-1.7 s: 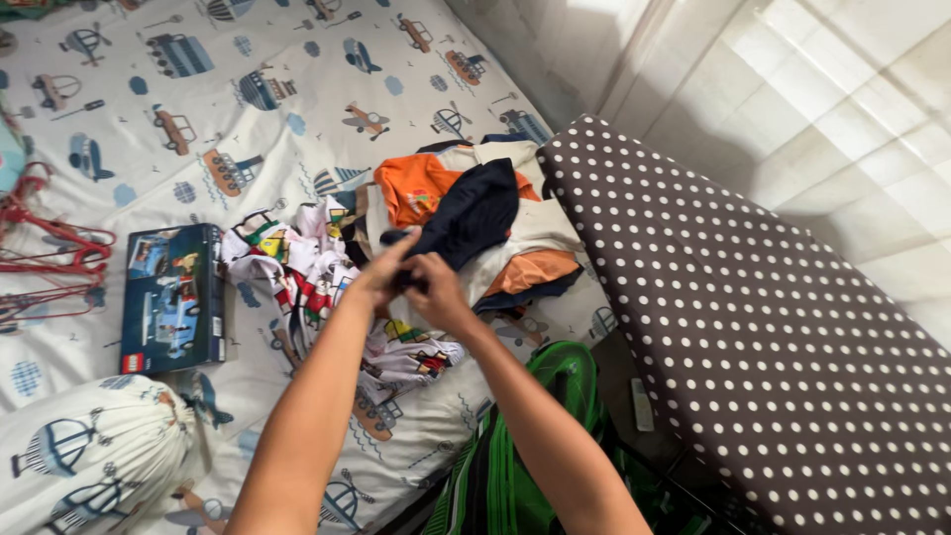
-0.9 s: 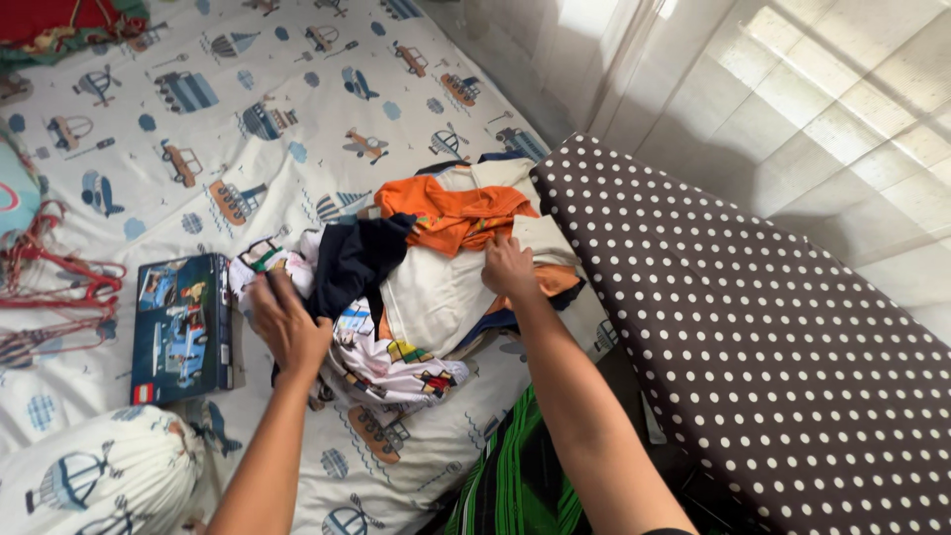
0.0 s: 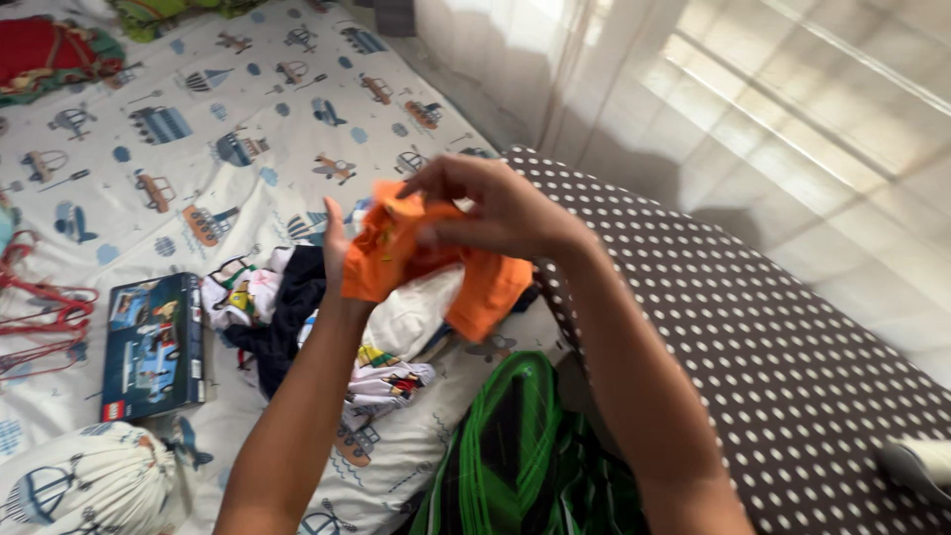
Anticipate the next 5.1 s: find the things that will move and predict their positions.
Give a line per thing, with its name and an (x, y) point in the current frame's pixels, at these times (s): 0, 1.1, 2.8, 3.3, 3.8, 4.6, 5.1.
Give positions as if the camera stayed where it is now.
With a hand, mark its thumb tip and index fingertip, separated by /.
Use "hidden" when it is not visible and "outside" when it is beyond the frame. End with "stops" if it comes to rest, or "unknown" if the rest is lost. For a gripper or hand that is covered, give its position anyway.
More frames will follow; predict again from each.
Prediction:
orange T-shirt: (423, 253) (696, 393) (922, 330) (898, 314) (874, 303) (737, 416) (775, 422)
lint roller with grey handle: (921, 468) (921, 468) (921, 468) (921, 468) (921, 468) (921, 468) outside
left hand: (325, 199)/(410, 192) (597, 328)/(595, 312) unknown
right hand: (423, 234)/(408, 193) (861, 494)/(842, 451) outside outside outside outside outside

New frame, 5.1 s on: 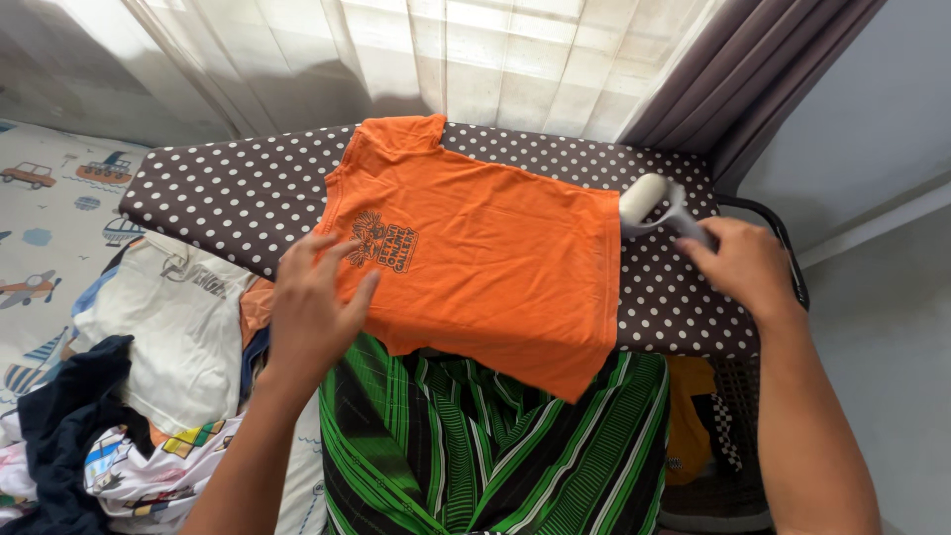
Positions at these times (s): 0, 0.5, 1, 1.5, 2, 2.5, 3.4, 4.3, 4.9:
orange T-shirt: (468, 260) (468, 260) (472, 263) (480, 287) (482, 272) stops
lint roller with grey handle: (657, 211) (667, 180) (673, 180) (673, 180) (673, 180) (673, 180) (403, 142) (407, 138) (435, 161)
left hand: (371, 275)/(349, 239) (394, 254)/(363, 214) (346, 266)/(321, 246) (425, 197)/(403, 166) (435, 199)/(409, 160) (447, 177)/(416, 137) (433, 226)/(379, 186) (430, 226)/(366, 178) (432, 226)/(370, 176)
right hand: (678, 243)/(700, 229) (638, 218)/(681, 206) (591, 292)/(620, 265) (460, 196)/(452, 163) (441, 184)/(448, 146) (556, 174)/(581, 134) (427, 142)/(433, 131) (438, 133)/(440, 120) (447, 131)/(448, 125)

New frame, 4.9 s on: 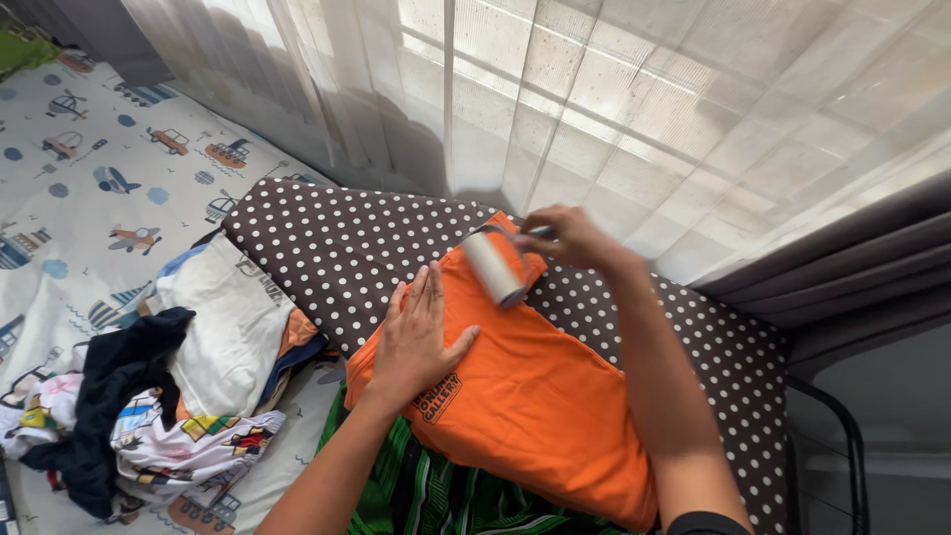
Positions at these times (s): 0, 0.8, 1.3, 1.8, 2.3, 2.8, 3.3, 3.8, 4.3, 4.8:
lint roller with grey handle: (501, 263) (500, 263) (499, 255) (540, 228) (525, 222) (520, 218) (510, 223) (491, 228) (488, 270) (484, 268)
right hand: (522, 242)/(526, 233) (516, 242)/(522, 230) (513, 237)/(518, 219) (548, 213)/(561, 206) (534, 207)/(544, 203) (530, 204)/(539, 199) (521, 209)/(530, 199) (506, 216)/(522, 202) (506, 243)/(515, 227) (498, 245)/(508, 230)

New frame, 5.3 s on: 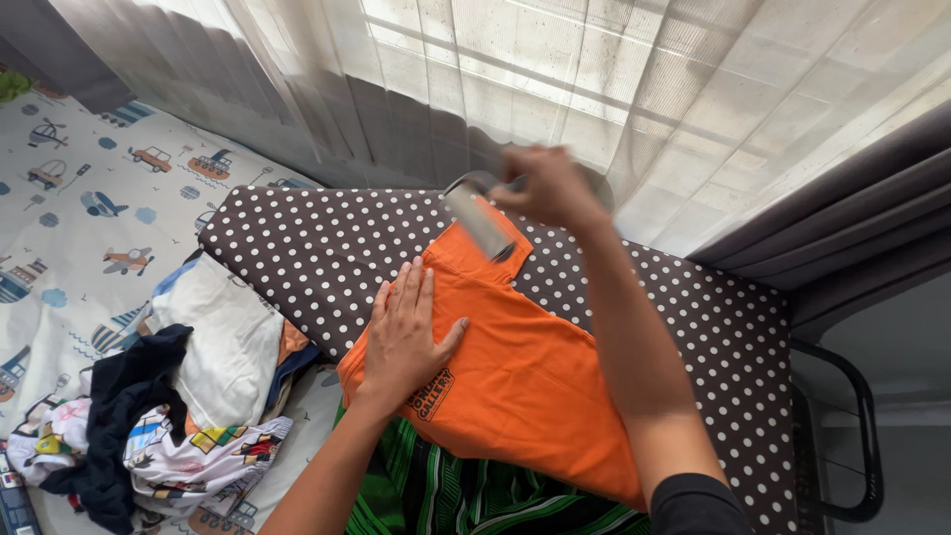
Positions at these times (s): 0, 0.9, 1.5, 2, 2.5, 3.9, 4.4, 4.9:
orange T-shirt: (498, 372) (498, 372) (498, 372) (498, 372) (498, 372) (440, 239) (367, 171) (366, 91)
lint roller with grey handle: (484, 220) (516, 214) (529, 217) (480, 232) (463, 244) (704, 427) stops
left hand: (463, 322)/(422, 266) (457, 314)/(414, 268) (456, 313)/(414, 267) (457, 313)/(415, 267) (458, 312)/(416, 263) (340, 74)/(354, 83) (272, 2)/(288, 24) (167, 16)/(172, 16)
right hand: (498, 197)/(513, 187) (530, 199)/(544, 184) (538, 208)/(551, 191) (490, 210)/(504, 197) (477, 214)/(490, 198) (637, 356)/(665, 327) (502, 234)/(497, 217) (622, 40)/(628, 47)

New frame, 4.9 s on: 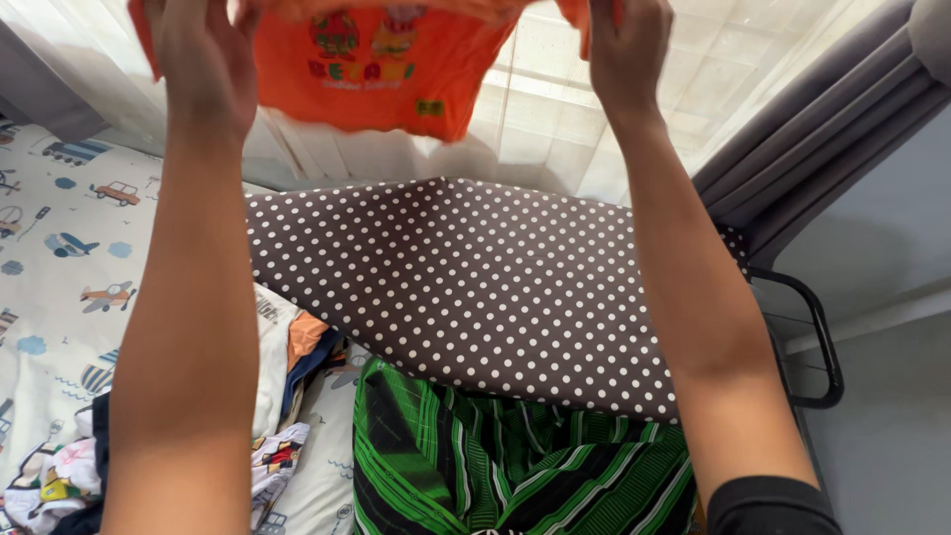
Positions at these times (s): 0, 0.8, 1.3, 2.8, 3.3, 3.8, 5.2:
orange T-shirt: (386, 52) (399, 266) (395, 267) (395, 254) stops
lint roller with grey handle: (702, 295) (702, 295) (702, 295) (690, 284) (535, 270) (520, 262) (525, 260)
left hand: outside (279, 327)/(286, 322) (230, 332)/(237, 347) (520, 323)/(511, 243) (501, 260)/(500, 227) (488, 261)/(486, 223) (481, 251)/(482, 223)
right hand: outside/(597, 0) (586, 330)/(565, 317) (538, 293)/(543, 253) (721, 289)/(723, 272) (566, 260)/(574, 244) (556, 258)/(566, 241) (559, 244)/(564, 255)

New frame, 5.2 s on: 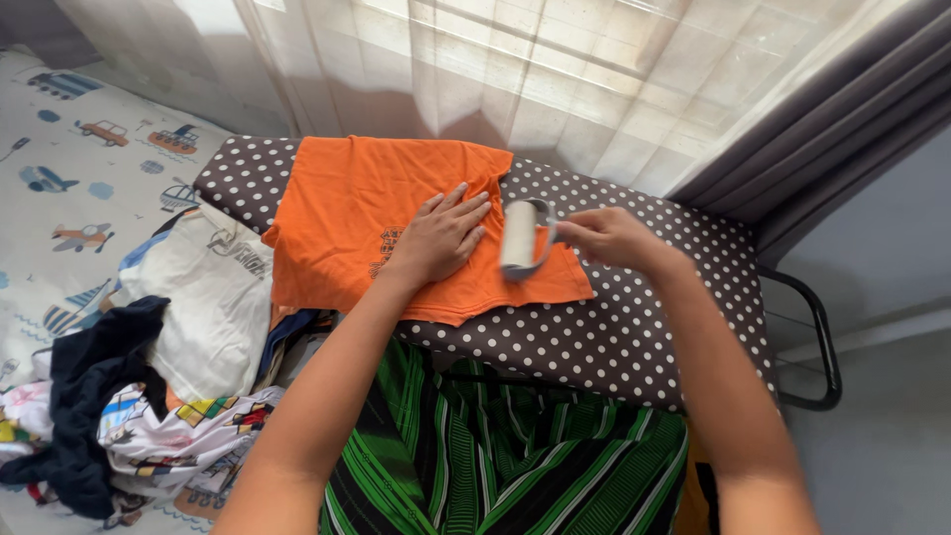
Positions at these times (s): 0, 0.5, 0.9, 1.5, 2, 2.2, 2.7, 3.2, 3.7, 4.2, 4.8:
lint roller with grey handle: (529, 238) (524, 238) (600, 254) (572, 282) (510, 284) (574, 286) (517, 282) (571, 282) (598, 282) (526, 279) (534, 252)
left hand: (481, 230)/(485, 203) (481, 233)/(486, 203) (493, 288)/(483, 267) (472, 314)/(474, 304) (467, 303)/(471, 292) (468, 309)/(470, 291) (465, 311)/(469, 287) (465, 310)/(469, 284) (466, 300)/(467, 285) (465, 294)/(466, 283) (463, 292)/(465, 281)
right hand: (562, 229)/(564, 242) (559, 230)/(558, 241) (626, 245)/(634, 255) (598, 271)/(620, 274) (535, 274)/(561, 277) (602, 276)/(623, 285) (551, 273)/(573, 275) (605, 271)/(628, 280) (632, 272)/(647, 281) (563, 265)/(583, 276) (568, 238)/(587, 240)

